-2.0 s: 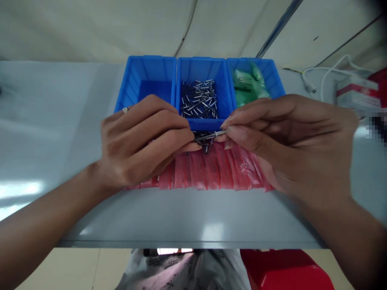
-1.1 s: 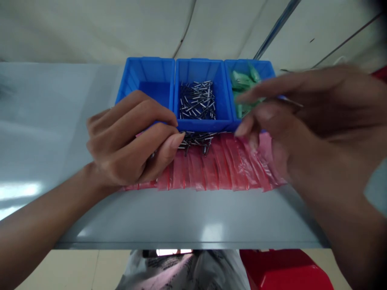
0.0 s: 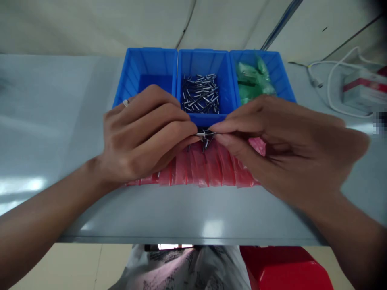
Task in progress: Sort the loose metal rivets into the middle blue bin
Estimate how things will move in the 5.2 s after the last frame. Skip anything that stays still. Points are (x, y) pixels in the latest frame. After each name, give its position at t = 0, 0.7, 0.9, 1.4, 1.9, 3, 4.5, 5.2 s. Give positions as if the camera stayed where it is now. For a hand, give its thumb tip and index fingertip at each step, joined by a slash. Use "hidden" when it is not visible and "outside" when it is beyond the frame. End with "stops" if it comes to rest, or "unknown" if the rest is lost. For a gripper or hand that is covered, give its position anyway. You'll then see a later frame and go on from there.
silver metal rivet: (206, 134) (208, 135) (211, 127) hidden hidden hidden hidden hidden
silver metal rivet: hidden hidden hidden hidden hidden hidden (217, 140) (208, 133)
left hand: (190, 139)/(194, 127) (180, 140)/(198, 144) (184, 151)/(182, 151) (169, 141)/(172, 146) (168, 140)/(171, 146) (171, 136)/(170, 143) (197, 148)/(194, 134) (179, 136)/(185, 133)
right hand: (222, 133)/(212, 134) (211, 143)/(231, 126) (227, 121)/(238, 111) (205, 159)/(191, 156) (205, 151)/(187, 150) (205, 154)/(192, 149) (216, 133)/(234, 132) (219, 129)/(225, 125)

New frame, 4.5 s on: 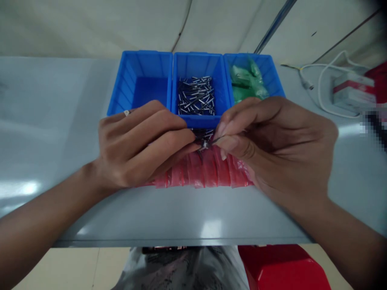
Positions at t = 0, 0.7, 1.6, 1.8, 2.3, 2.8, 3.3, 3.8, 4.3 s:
silver metal rivet: (210, 143) (202, 135) hidden hidden hidden hidden hidden hidden hidden
left hand: (192, 150)/(189, 137) (174, 139)/(180, 136) unknown
right hand: (210, 136)/(226, 135) (213, 132)/(217, 128) (248, 104)/(251, 60) (208, 147)/(190, 139) (215, 139)/(197, 138) (227, 123)/(237, 102) (218, 131)/(230, 117) (224, 122)/(231, 115) (213, 144)/(198, 143)

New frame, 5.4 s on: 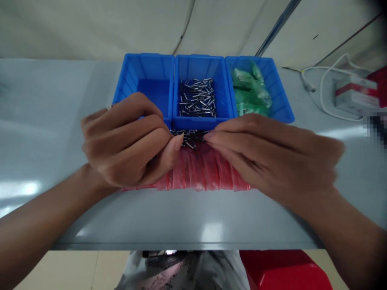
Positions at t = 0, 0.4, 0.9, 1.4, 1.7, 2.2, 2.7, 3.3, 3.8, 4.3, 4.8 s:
silver metal rivet: hidden (207, 135) (213, 124) hidden hidden hidden hidden hidden hidden hidden hidden
silver metal rivet: hidden hidden hidden hidden hidden (221, 124) (210, 132) (205, 135) (200, 144) hidden hidden
left hand: (168, 135)/(167, 145) (180, 140)/(185, 135) (169, 140)/(174, 139) (167, 135)/(173, 137) (167, 135)/(173, 137) (183, 144)/(185, 132) (177, 143)/(194, 134) (171, 143)/(192, 135) (161, 146)/(182, 152) (173, 149)/(166, 153) (178, 140)/(175, 145)
right hand: (220, 141)/(206, 146) (218, 134)/(226, 124) (229, 120)/(235, 109) (208, 155)/(195, 155) (205, 154)/(194, 155) (235, 122)/(228, 111) (223, 133)/(236, 116) (227, 138)/(233, 124) (225, 141)/(227, 129) (207, 155)/(188, 152) unknown

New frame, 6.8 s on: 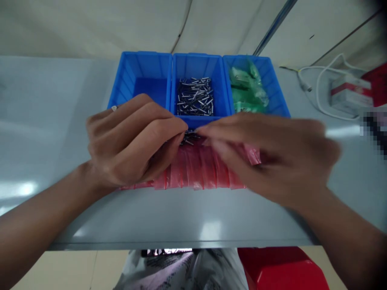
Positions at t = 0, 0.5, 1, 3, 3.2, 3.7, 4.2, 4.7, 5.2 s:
left hand: (175, 134)/(181, 130) (175, 135)/(182, 129) (174, 136)/(181, 130) (162, 133)/(169, 135) (164, 136)/(171, 140) (166, 137)/(172, 138) (184, 145)/(181, 135) (178, 145)/(173, 146) (171, 136)/(166, 144)
right hand: (214, 141)/(195, 132) (198, 155)/(182, 152) (197, 155)/(183, 148) (208, 144)/(188, 139) (194, 156)/(176, 148) (203, 145)/(182, 142) (211, 135)/(219, 130) (211, 135)/(214, 122) (210, 147)/(191, 139)

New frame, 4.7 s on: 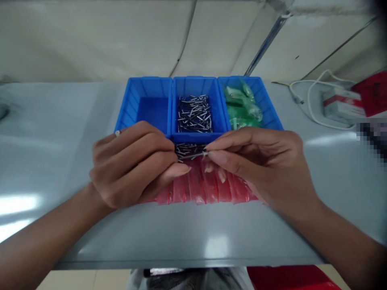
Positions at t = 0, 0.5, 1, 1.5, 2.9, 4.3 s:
silver metal rivet: hidden hidden hidden (205, 152) (197, 158) hidden
left hand: (180, 162)/(174, 163) (173, 153)/(169, 160) (171, 149)/(167, 164) (177, 154)/(190, 151) (173, 156)/(187, 158) (168, 157)/(185, 155)
right hand: (209, 153)/(210, 143) (210, 161)/(191, 154) (209, 163)/(194, 158) (208, 156)/(198, 155) (206, 158)/(216, 150) (211, 157)/(194, 156)

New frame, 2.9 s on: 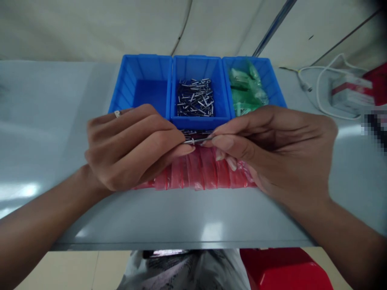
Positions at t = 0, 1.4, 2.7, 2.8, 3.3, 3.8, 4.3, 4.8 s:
silver metal rivet: hidden hidden (208, 157) (205, 158) (198, 137) (198, 140) (216, 89) hidden
left hand: (171, 141)/(187, 142) (166, 141)/(185, 139) (196, 194)/(210, 152) (202, 217)/(212, 166) (172, 142)/(201, 123) (175, 144)/(196, 132) (162, 150)/(190, 148) (174, 129)/(181, 111)
right hand: (207, 140)/(219, 130) (211, 142)/(194, 141) (190, 169)/(207, 137) (189, 168)/(209, 142) (211, 138)/(217, 126) (209, 143)/(218, 128) (232, 114)/(235, 83) (230, 126)/(219, 115)

